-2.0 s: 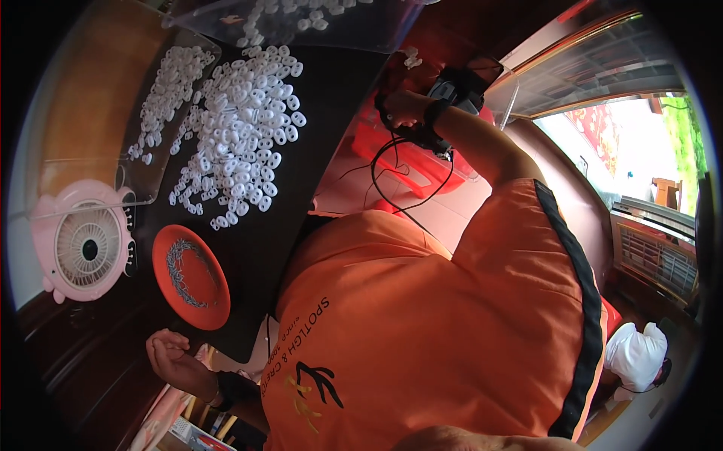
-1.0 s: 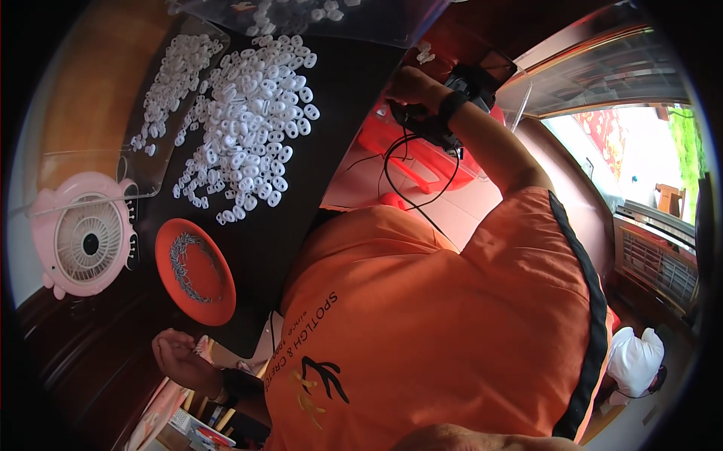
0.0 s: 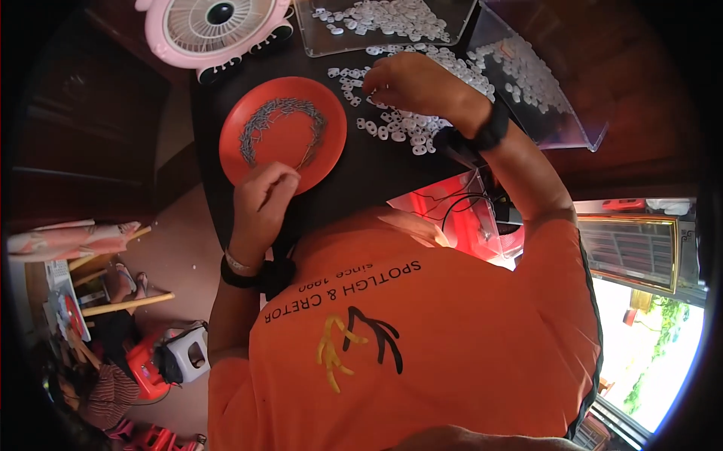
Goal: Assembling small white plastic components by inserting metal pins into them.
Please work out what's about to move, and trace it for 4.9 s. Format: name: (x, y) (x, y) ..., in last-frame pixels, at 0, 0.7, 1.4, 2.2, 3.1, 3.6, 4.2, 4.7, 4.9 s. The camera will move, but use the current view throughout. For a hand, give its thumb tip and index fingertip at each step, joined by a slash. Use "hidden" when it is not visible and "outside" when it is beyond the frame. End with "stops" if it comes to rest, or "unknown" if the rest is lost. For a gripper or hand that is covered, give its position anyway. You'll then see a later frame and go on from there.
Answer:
small white plastic insert: hidden (343, 96) (271, 153) (230, 182) (232, 184) (245, 185) stops
left hand: (292, 179)/(292, 180) (293, 169)/(297, 177) (261, 156)/(275, 164) (229, 185)/(242, 201) (227, 185)/(245, 195) (239, 186)/(257, 196) (241, 189)/(259, 201) stops
right hand: (374, 97)/(369, 87) (341, 92)/(349, 91) (281, 147)/(269, 142) (285, 173)/(275, 169) (277, 165)/(270, 162) (295, 135)/(290, 129) (294, 145)/(283, 139) (291, 140)/(292, 134) (287, 134)/(297, 126)

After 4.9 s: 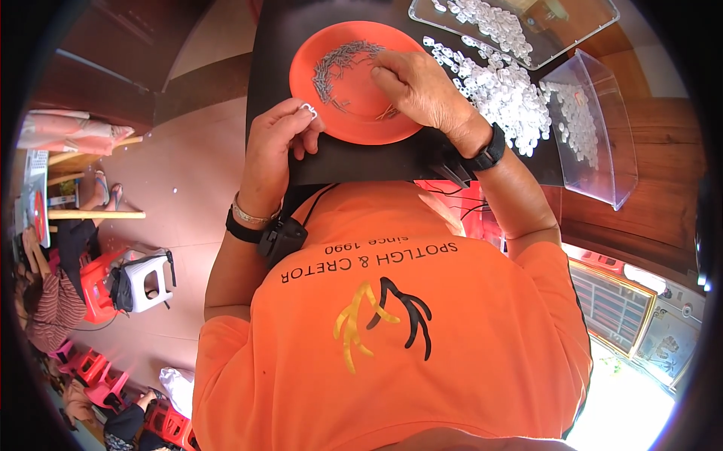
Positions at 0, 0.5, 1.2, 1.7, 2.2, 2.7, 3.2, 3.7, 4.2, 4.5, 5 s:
small white plastic insert: (310, 110) (339, 88) (366, 94) (364, 97) (365, 104) (386, 115) (371, 108) (354, 70) (343, 69) (393, 67) (378, 67)
thin metal pin: hidden (367, 80) (374, 88) (372, 91) (368, 99) hidden hidden hidden hidden hidden (383, 59)
white oval plastic shell: hidden hidden hidden hidden hidden hidden hidden hidden (464, 70) (462, 55) (404, 80)
left hand: (303, 110)/(315, 131) (337, 88)/(349, 111) (364, 94)/(367, 119) (366, 99)/(364, 123) (369, 108)/(370, 129) (384, 124)/(378, 147) (368, 112)/(368, 138) (350, 70)/(357, 93) (342, 70)/(346, 93) (389, 68)/(397, 91) (370, 65)/(380, 91)
right hand: (371, 75)/(381, 73) (378, 79)/(371, 81) (383, 84)/(378, 89) (382, 93)/(382, 93) unknown

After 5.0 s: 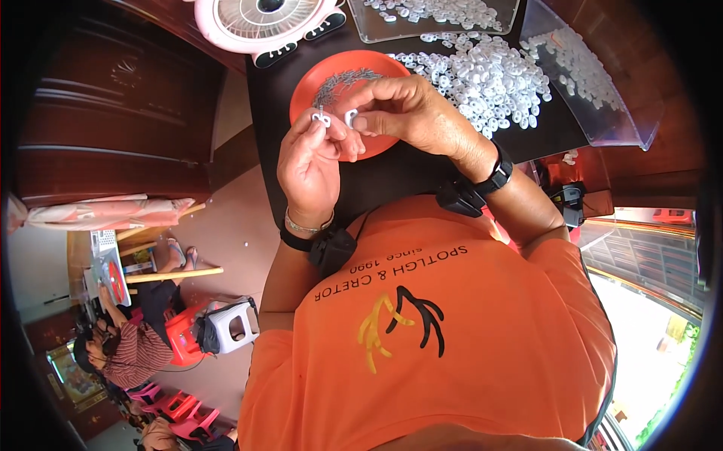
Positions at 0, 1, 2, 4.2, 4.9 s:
small white plastic insert: (321, 120) (345, 134) (347, 131) hidden hidden
thin metal pin: (322, 112) (349, 127) hidden hidden hidden
left hand: (312, 122)/(333, 137) (343, 137)/(351, 157) (335, 134)/(359, 136) (335, 140)/(360, 148) unknown
right hand: (359, 126)/(343, 113) (361, 113)/(349, 109) (354, 143)/(344, 122) (439, 78)/(439, 68) (436, 77)/(434, 71)

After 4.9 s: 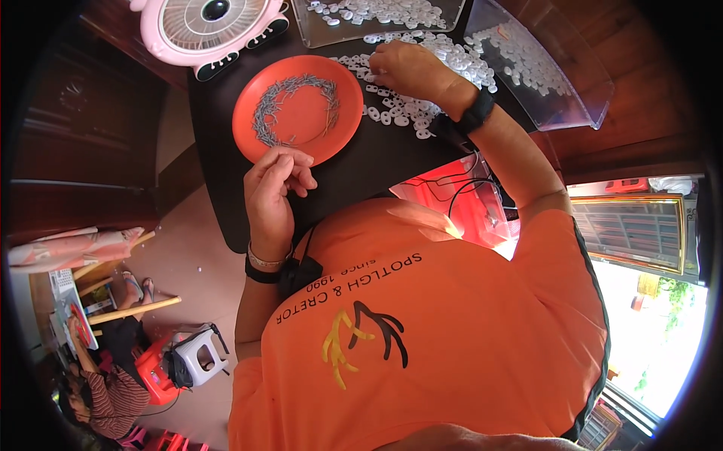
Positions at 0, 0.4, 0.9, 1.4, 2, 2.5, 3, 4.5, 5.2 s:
small white plastic insert: hidden hidden (382, 57) (313, 111) (293, 151) (278, 171) (268, 167) (299, 148) (281, 155)
thin metal pin: hidden hidden hidden hidden hidden hidden hidden (300, 142) (283, 147)
right hand: (380, 77)/(378, 71) (387, 69)/(388, 64) (385, 59)/(380, 53) (324, 104)/(316, 100) (304, 151)/(305, 147) (291, 173)/(278, 163) (291, 94)/(287, 90) (296, 134)/(305, 145) (361, 71)/(362, 70)

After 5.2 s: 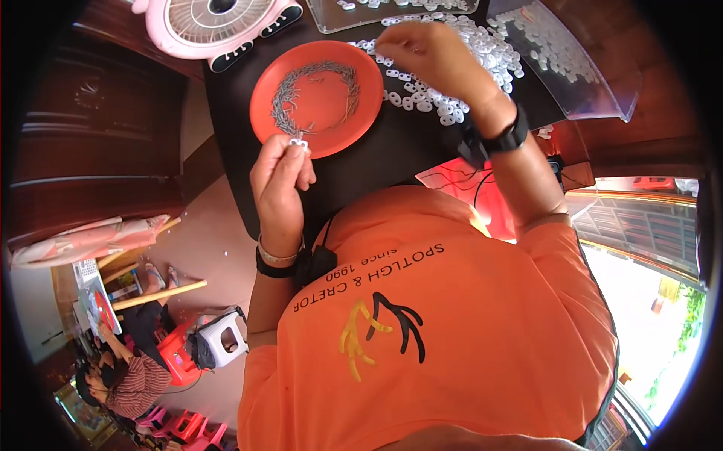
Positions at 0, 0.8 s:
small white plastic insert: (298, 144) (312, 139)
thin metal pin: (300, 135) (315, 131)
right hand: (379, 55)/(380, 55) (423, 49)/(420, 46)

